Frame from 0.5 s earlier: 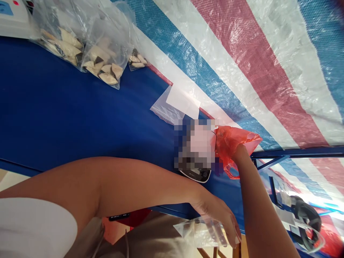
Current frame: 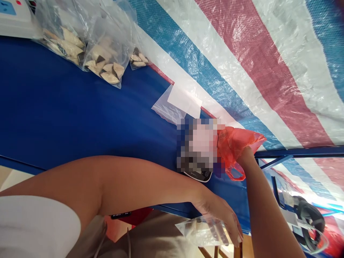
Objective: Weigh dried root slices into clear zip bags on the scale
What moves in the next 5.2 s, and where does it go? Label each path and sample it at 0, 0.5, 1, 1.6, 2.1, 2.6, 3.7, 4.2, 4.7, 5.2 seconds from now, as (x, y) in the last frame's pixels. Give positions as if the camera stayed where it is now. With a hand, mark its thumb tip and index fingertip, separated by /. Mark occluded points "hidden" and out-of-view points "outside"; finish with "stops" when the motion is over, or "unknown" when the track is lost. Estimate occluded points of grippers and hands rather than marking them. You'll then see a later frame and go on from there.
clear zip bag of root slices: (204, 231) (205, 229) (210, 231) (207, 234) (207, 236) (208, 235) hidden (210, 145) stops
handful of dark-edged root slices: hidden (259, 160) (250, 210) (253, 228) (253, 230) (256, 238) hidden hidden hidden hidden
left hand: (226, 251)/(242, 242) (231, 249)/(243, 236) (242, 253)/(241, 237) (232, 256)/(244, 243) outside/(238, 247) (231, 257)/(243, 238) (251, 205)/(239, 222) (236, 225)/(236, 227) (225, 221)/(230, 226) (240, 242)/(229, 234)

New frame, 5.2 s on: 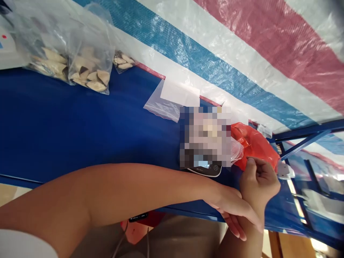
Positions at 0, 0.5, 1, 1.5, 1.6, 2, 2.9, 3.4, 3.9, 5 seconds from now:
left hand: (268, 245)/(253, 236) (259, 248)/(252, 238) outside/(249, 238) (263, 251)/(247, 235) (262, 250)/(246, 236) (261, 247)/(252, 240) (254, 241)/(250, 235) (257, 247)/(249, 243) (258, 248)/(246, 240) (269, 249)/(258, 227)
right hand: (250, 160)/(247, 160) (255, 162)/(257, 165) (262, 164)/(249, 163) (241, 168)/(242, 157) (243, 167)/(242, 159) (246, 169)/(245, 162) (254, 166)/(243, 163) (252, 167)/(240, 169) (252, 167)/(239, 170) (334, 143)/(294, 139)

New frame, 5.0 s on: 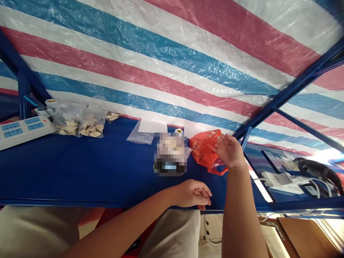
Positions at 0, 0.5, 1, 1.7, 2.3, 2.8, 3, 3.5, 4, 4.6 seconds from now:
left hand: (212, 206)/(211, 200) (216, 203)/(211, 198) (213, 202)/(210, 197) (205, 203)/(207, 202) (199, 206)/(203, 208) (199, 207)/(203, 208) (200, 206)/(203, 209) (202, 204)/(197, 207) (170, 147)/(176, 146) (170, 147)/(174, 146)

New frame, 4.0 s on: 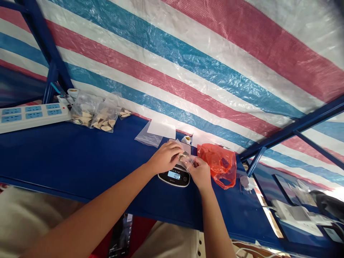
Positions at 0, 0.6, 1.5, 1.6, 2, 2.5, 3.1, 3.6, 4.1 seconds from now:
pale root slice: (192, 165) (194, 165) (198, 170) stops
left hand: (178, 155)/(184, 155) (178, 154)/(182, 154) (156, 135)/(157, 137) (156, 135)/(157, 137) (156, 136)/(158, 137) (157, 136)/(158, 137) (168, 145)/(169, 144) (155, 133)/(158, 137) (153, 133)/(156, 137)
right hand: (184, 160)/(185, 159) (197, 164)/(199, 170) (202, 170)/(201, 171) (202, 171)/(200, 171) (197, 172)/(200, 172) (197, 171)/(197, 170) (188, 164)/(190, 168) (212, 174)/(213, 173) (210, 170)/(205, 174)

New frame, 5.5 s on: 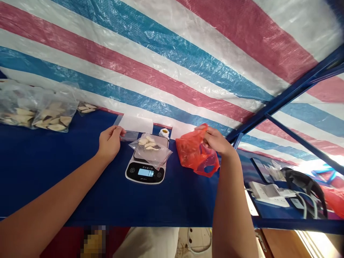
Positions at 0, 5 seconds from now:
left hand: (122, 129)/(126, 133) (179, 149)/(184, 149)
right hand: (203, 137)/(198, 136) (195, 159)/(194, 160)

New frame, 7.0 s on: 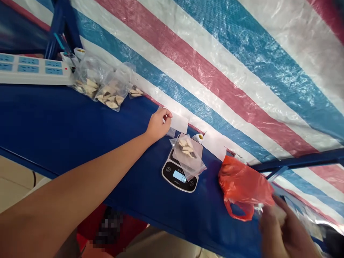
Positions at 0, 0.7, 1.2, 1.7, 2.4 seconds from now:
small clear packet of root slices: (273, 214) (196, 154) (186, 171) (185, 172) (198, 151)
right hand: (261, 205)/(271, 200) (193, 156)/(194, 146) (208, 152)/(206, 149) (194, 169)/(188, 160) (207, 151)/(207, 154)

